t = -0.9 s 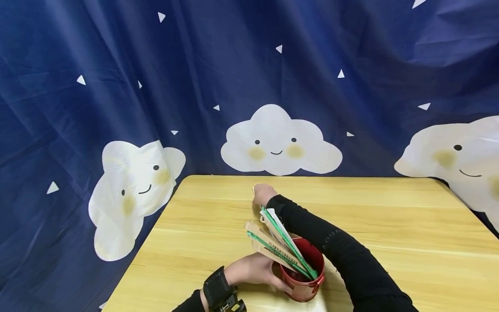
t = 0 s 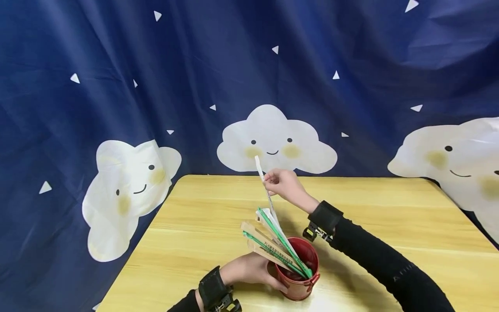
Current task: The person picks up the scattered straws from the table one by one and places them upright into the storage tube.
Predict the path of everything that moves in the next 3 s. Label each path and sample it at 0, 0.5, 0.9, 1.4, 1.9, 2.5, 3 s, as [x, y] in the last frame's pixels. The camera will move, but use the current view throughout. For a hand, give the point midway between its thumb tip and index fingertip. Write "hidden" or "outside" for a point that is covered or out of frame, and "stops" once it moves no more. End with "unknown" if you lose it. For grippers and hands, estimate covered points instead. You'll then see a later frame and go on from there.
white paper-wrapped straw: [267, 191] [287, 193] [308, 210] [307, 230] [307, 241] [284, 255] [284, 255]
right hand: [265, 184] [285, 188] [309, 206] [305, 223] [302, 235] stops

